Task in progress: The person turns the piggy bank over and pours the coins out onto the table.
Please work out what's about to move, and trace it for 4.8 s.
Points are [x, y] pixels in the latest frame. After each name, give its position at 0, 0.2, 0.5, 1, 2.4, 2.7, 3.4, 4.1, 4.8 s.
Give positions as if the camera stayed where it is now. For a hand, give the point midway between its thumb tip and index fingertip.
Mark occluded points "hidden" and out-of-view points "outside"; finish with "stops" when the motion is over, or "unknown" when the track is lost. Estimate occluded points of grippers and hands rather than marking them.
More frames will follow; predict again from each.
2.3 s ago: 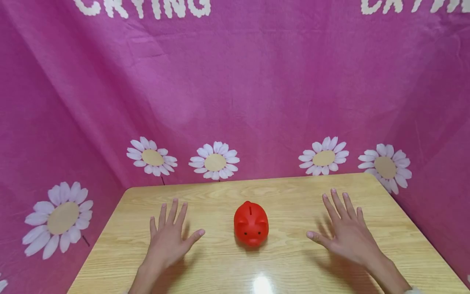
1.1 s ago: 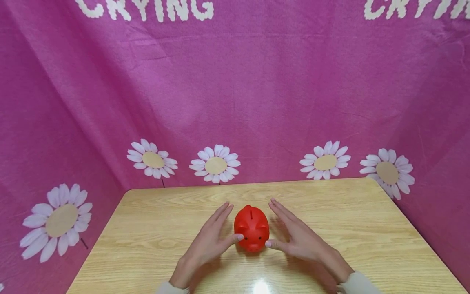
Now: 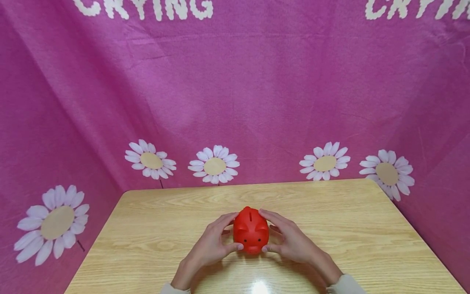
red piggy bank: [251, 230] [251, 230] [251, 230] [251, 223] [254, 209] [254, 209] [253, 212] stops
left hand: [245, 225] [246, 225] [246, 225] [244, 213] [247, 204] [247, 204] [244, 203] [245, 202] [248, 204]
right hand: [262, 227] [262, 227] [263, 226] [264, 216] [269, 203] [269, 203] [266, 206] [268, 203] [268, 202]

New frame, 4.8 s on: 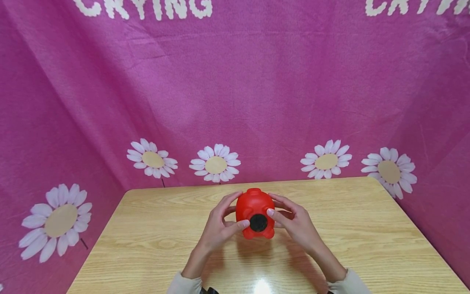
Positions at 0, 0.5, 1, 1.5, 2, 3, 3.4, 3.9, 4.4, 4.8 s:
round black stopper: [258, 222] [256, 219] [256, 219] [256, 217] [256, 218] [257, 218] [255, 216] [255, 214] stops
right hand: [269, 200] [267, 203] [267, 202] [268, 202] [267, 203] [267, 204] [270, 203] [265, 209] stops

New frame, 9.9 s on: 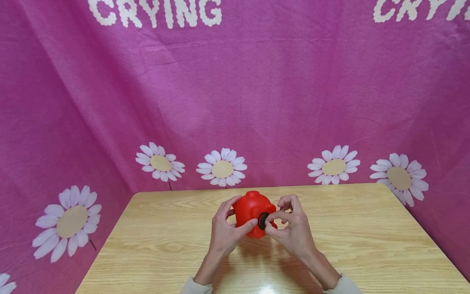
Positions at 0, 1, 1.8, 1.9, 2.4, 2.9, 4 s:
round black stopper: [264, 220] [296, 224] [333, 235] [332, 238] [330, 247] [330, 251] [332, 251]
right hand: [268, 219] [298, 223] [332, 235] [332, 238] [332, 245] [328, 243] [314, 227]

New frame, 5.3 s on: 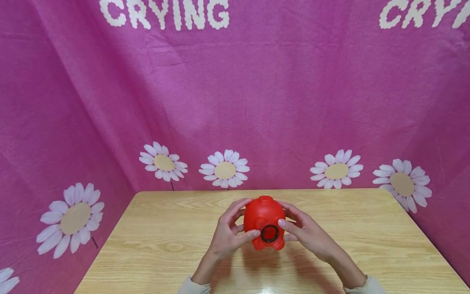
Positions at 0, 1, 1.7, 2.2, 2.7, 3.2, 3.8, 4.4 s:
red piggy bank: [264, 222] [264, 213] [265, 210] [265, 212] [265, 214] [264, 211] stops
left hand: [259, 210] [257, 201] [260, 203] [261, 204] [260, 206] [259, 209] [259, 212] [260, 208]

